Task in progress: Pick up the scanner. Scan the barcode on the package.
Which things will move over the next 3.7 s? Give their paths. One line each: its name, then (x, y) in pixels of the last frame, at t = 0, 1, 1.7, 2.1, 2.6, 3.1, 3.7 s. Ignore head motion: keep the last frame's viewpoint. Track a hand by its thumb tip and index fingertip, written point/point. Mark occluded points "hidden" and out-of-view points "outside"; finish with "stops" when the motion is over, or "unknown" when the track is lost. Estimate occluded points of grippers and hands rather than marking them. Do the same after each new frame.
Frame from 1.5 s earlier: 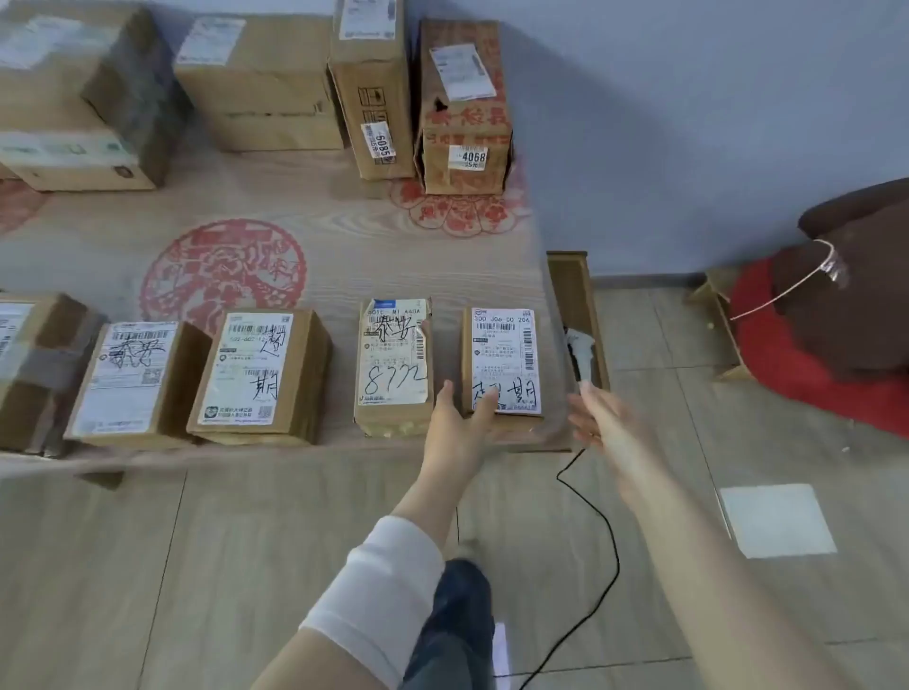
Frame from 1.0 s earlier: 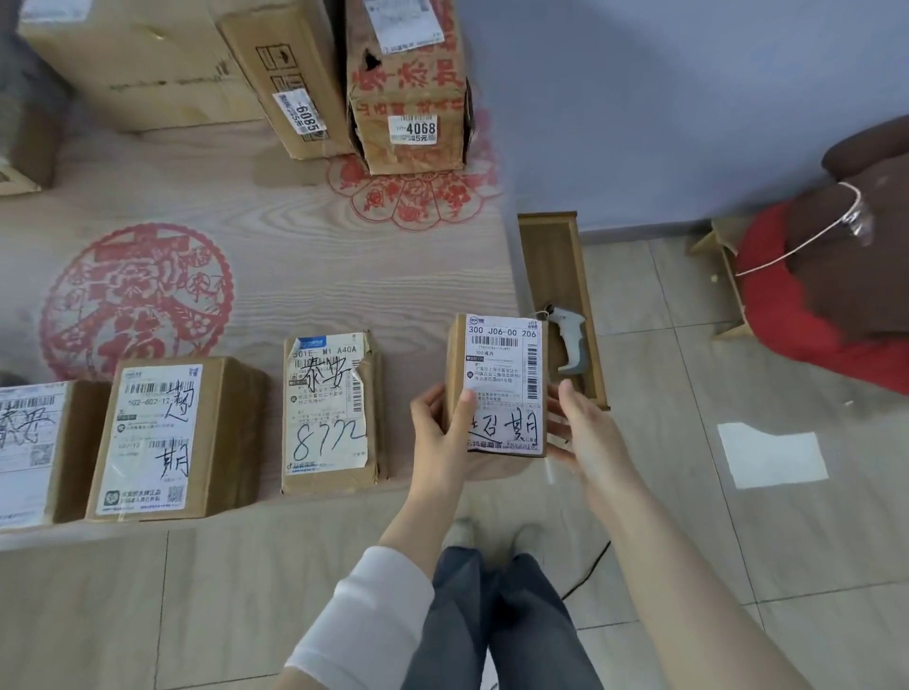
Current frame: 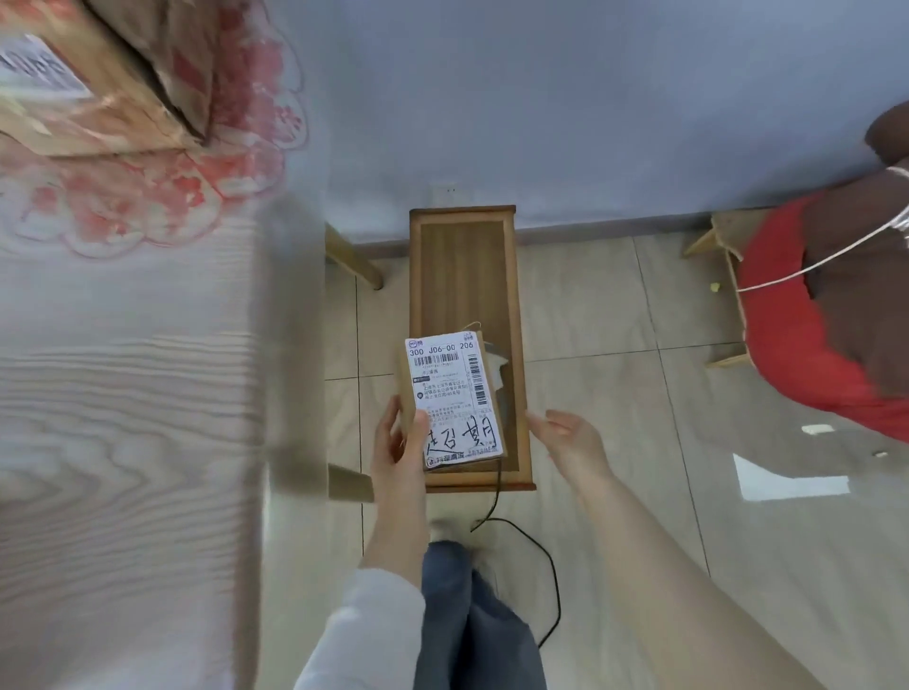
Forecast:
gray and white barcode scanner: (496, 368) (555, 440) outside hidden hidden hidden hidden
right hand: (522, 410)/(544, 410) (544, 454)/(564, 451) outside unknown

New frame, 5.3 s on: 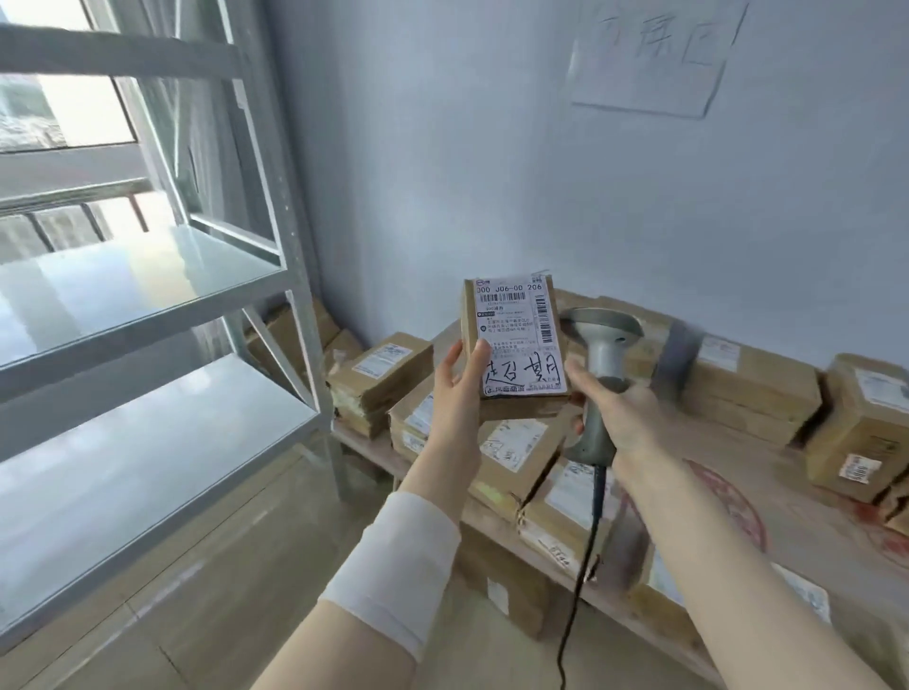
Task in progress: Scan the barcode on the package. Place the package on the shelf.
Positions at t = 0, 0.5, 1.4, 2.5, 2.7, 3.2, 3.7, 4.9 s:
small cardboard box with full white label: (516, 343) (292, 276) (182, 247) (190, 245) (193, 247) (190, 239) (189, 236) (159, 214)
gray and white barcode scanner: (602, 378) (360, 293) (235, 252) (240, 251) (242, 249) (252, 253) (252, 254) (287, 265)
left hand: (489, 342)/(471, 340) (284, 286)/(265, 287) (186, 255)/(161, 255) (209, 266)/(195, 245) (210, 265)/(198, 246) (206, 251)/(192, 235) (203, 246)/(190, 231) (229, 240)/(233, 234)
right hand: (562, 361)/(575, 378) (331, 286)/(345, 298) (214, 250)/(220, 257) (224, 240)/(223, 252) (228, 238)/(226, 248) (240, 241)/(236, 255) (240, 244)/(236, 257) (275, 250)/(282, 264)

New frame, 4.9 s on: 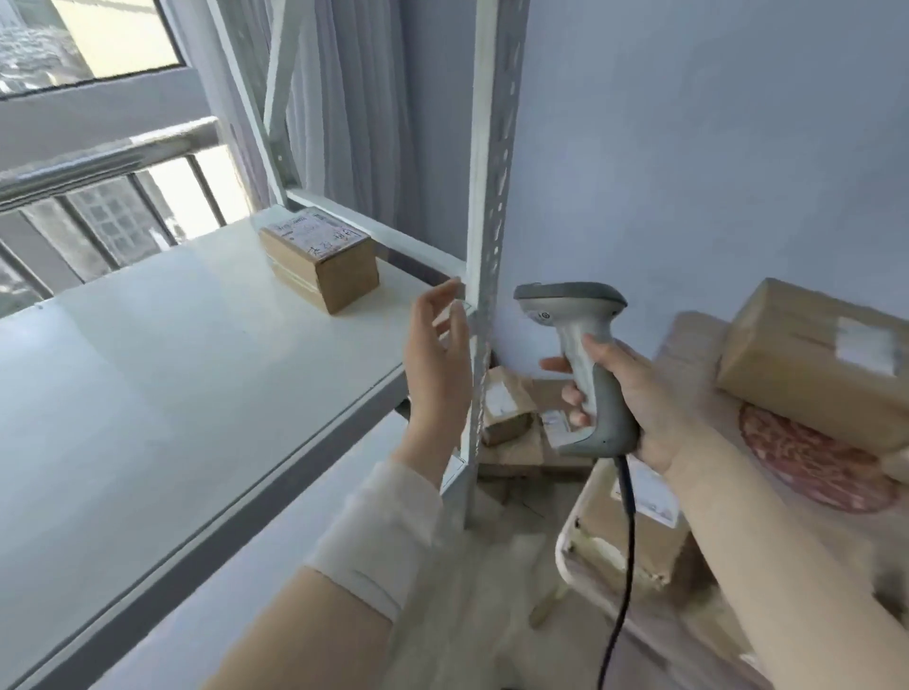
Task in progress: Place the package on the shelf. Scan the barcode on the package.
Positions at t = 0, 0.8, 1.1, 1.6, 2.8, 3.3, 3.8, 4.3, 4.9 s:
gray and white barcode scanner: (588, 364) hidden hidden hidden outside hidden hidden hidden hidden
left hand: (454, 303)/(460, 289) outside unknown

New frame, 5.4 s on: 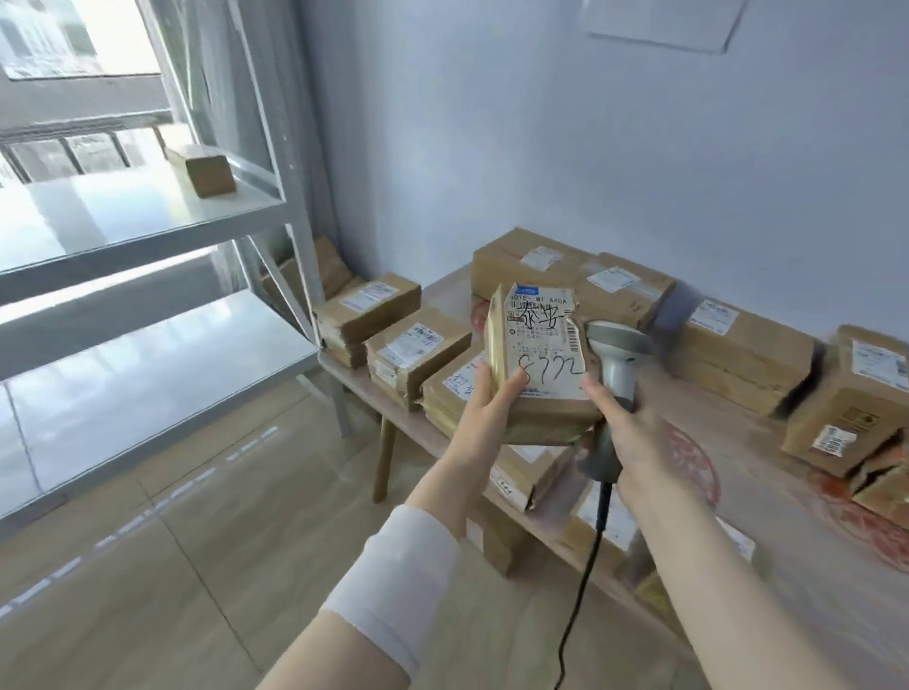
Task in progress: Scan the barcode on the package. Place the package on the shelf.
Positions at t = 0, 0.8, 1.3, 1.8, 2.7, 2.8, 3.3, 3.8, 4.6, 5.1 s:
gray and white barcode scanner: (615, 393) (338, 258) (347, 231) (367, 204) (252, 173) (243, 174) (205, 185) (212, 186) (222, 177) (233, 185)
worn cardboard box marked 8772: (541, 360) (298, 260) (316, 235) (341, 206) (229, 187) (218, 189) (176, 206) (168, 195) (158, 186) (155, 182)
left hand: (528, 367)/(501, 349) (272, 257)/(263, 260) (299, 233)/(295, 235) (322, 203)/(325, 211) (207, 178)/(207, 190) (196, 178)/(195, 192) (156, 188)/(148, 206) (172, 178)/(134, 152) (171, 189)/(154, 162) (171, 184)/(151, 158)
right hand: (579, 373)/(587, 372) (311, 251)/(325, 252) (327, 224)/(337, 223) (348, 196)/(359, 200) (231, 166)/(241, 172) (221, 168)/(231, 175) (182, 178)/(191, 187) (191, 174)/(201, 188) (208, 171)/(206, 186) (221, 180)/(216, 194)

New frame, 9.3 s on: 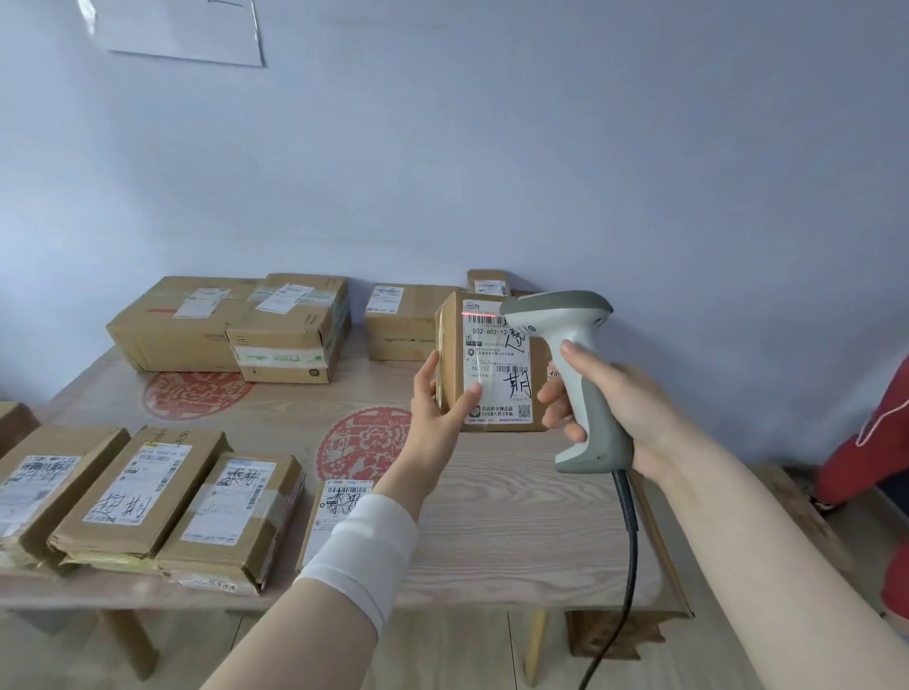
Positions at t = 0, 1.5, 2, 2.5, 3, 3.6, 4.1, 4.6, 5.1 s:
gray and white barcode scanner: (579, 374) (10, 466) outside outside outside outside outside outside outside
wider cardboard box with QR code label: (491, 361) outside outside outside outside outside outside outside outside
left hand: (481, 385)/(439, 348) outside outside outside outside outside outside outside outside
right hand: (553, 344)/(542, 380) outside outside outside outside outside outside outside outside

